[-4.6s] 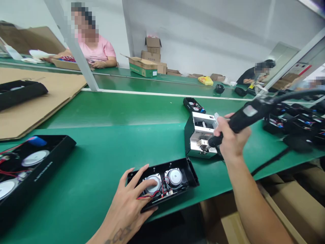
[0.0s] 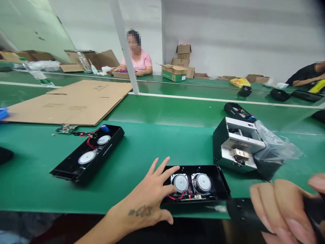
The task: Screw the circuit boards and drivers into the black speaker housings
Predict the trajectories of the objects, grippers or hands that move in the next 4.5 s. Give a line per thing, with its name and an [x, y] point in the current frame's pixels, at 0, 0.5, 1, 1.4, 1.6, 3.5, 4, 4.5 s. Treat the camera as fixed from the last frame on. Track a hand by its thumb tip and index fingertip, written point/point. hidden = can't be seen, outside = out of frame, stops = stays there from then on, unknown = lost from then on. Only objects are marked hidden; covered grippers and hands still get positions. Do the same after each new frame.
black electric screwdriver: [277, 201] [237, 182] [243, 189] [234, 180] [232, 177] [235, 190] [228, 182] [224, 177]
black speaker housing: [192, 184] [188, 184] [188, 182] [186, 182] [186, 182] [188, 183] [185, 183] [186, 186]
left hand: [174, 226]/[175, 196] [175, 209]/[177, 203] [184, 198]/[181, 203] [177, 183]/[180, 201] [178, 185]/[180, 201] [181, 214]/[181, 202] [180, 209]/[183, 203] [178, 207]/[181, 203]

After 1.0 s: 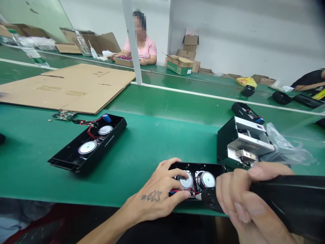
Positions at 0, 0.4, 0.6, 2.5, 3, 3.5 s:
black electric screwdriver: [277, 200] [264, 188] [259, 184] [267, 201] [252, 189] [242, 182]
left hand: [189, 196]/[186, 200] [184, 180]/[185, 199] [184, 182]/[184, 198] [185, 211]/[185, 199] [183, 205]/[188, 201] [182, 203]/[185, 200]
right hand: [249, 190]/[256, 177] [228, 180]/[233, 169] [215, 174]/[222, 166] [221, 187]/[230, 179] unknown

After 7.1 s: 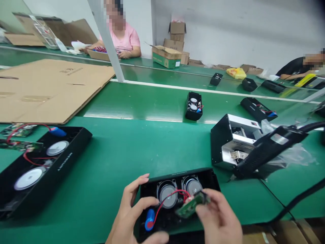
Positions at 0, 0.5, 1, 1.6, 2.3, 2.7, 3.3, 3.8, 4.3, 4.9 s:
black speaker housing: [179, 200] [180, 201] [182, 195] [182, 192] [182, 192] [183, 191] [182, 183] [181, 185] [178, 185] [183, 188]
green circuit board with wires: [192, 205] [169, 224] [170, 220] [172, 216] [173, 214] [172, 213] hidden hidden hidden hidden
left hand: [159, 216]/[155, 204] [148, 202]/[154, 198] [164, 217]/[166, 215] [167, 215]/[173, 204] [172, 217]/[169, 210] [171, 215]/[168, 210] [173, 208]/[171, 197] [172, 199]/[159, 190] [172, 200]/[160, 191] [171, 214]/[166, 203]
right hand: [197, 195]/[196, 192] [188, 211]/[173, 219] [189, 213]/[172, 217] [189, 214]/[170, 212] [191, 212]/[178, 214] [187, 210]/[178, 220] [183, 199]/[170, 196] [176, 191]/[173, 183] [174, 193]/[179, 186] [199, 192]/[193, 179]

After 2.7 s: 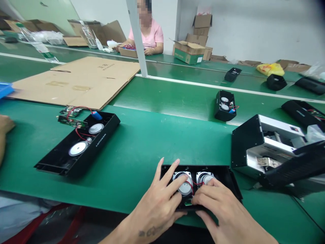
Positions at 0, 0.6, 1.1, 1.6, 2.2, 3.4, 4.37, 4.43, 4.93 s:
black electric screwdriver: [299, 166] [299, 166] [299, 166] [299, 166] [299, 166] outside outside outside outside
black speaker housing: [199, 186] [200, 177] [200, 174] [196, 174] [198, 181] [201, 180] [202, 183] stops
green circuit board with wires: [188, 203] hidden hidden hidden hidden [203, 195] [202, 199] stops
left hand: [185, 205]/[182, 200] [188, 200]/[186, 188] [189, 190]/[177, 180] [189, 191]/[177, 180] [186, 204]/[181, 193] [193, 203]/[187, 198] [193, 203]/[187, 198] [193, 203]/[188, 198] [194, 205]/[188, 201]
right hand: [203, 204]/[194, 212] [200, 193]/[186, 188] [194, 184]/[191, 176] [191, 185]/[197, 180] [221, 189]/[216, 175] [313, 152]/outside [290, 208]/[314, 193] [287, 205]/[307, 191] [265, 215]/[292, 213]

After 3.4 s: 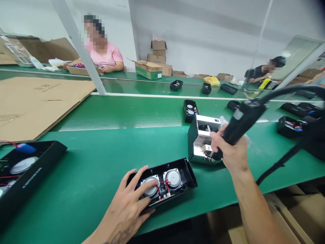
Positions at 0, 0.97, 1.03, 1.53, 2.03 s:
black electric screwdriver: [238, 126] [228, 171] [227, 170] [212, 185] [272, 145]
right hand: [211, 135]/[220, 136] [190, 174]/[198, 159] [190, 173]/[197, 160] [179, 186]/[187, 177] [230, 137]/[246, 128]

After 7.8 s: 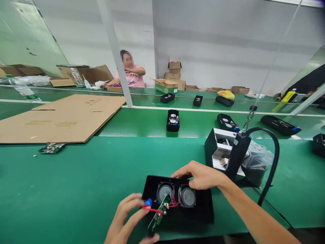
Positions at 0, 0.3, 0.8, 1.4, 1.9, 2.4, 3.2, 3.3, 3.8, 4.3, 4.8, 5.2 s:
black electric screwdriver: [237, 156] [237, 156] [237, 156] [237, 156] [237, 156] [237, 156] [237, 156] [237, 156] [237, 156] [237, 156] [251, 158] [287, 153]
black speaker housing: [178, 200] [178, 196] [178, 199] [181, 198] [181, 199] [182, 189] [176, 187] [176, 186] [176, 185] [180, 196] [181, 202] [179, 197]
green circuit board with wires: [159, 215] [167, 210] [177, 189] [170, 212] [170, 217] hidden hidden hidden hidden [180, 211] [181, 219] [181, 213]
left hand: [152, 226]/[149, 213] [162, 212]/[160, 191] [164, 210]/[163, 206] [161, 227]/[167, 216] [162, 225]/[169, 218] [170, 220]/[171, 208] [170, 204]/[158, 197] [170, 204]/[159, 197] [173, 202]/[160, 196] [169, 226]/[168, 217] [170, 228]/[164, 223] [174, 224]/[166, 219]
right hand: [195, 186]/[171, 180] [191, 181]/[172, 177] [179, 187]/[177, 189] [181, 209]/[172, 214] [186, 217]/[172, 219] [181, 208]/[172, 206] [175, 199]/[175, 192] [173, 199]/[176, 193] [173, 197]/[172, 194] [186, 199]/[177, 193] [228, 163]/[238, 161] [250, 147]/[270, 143]

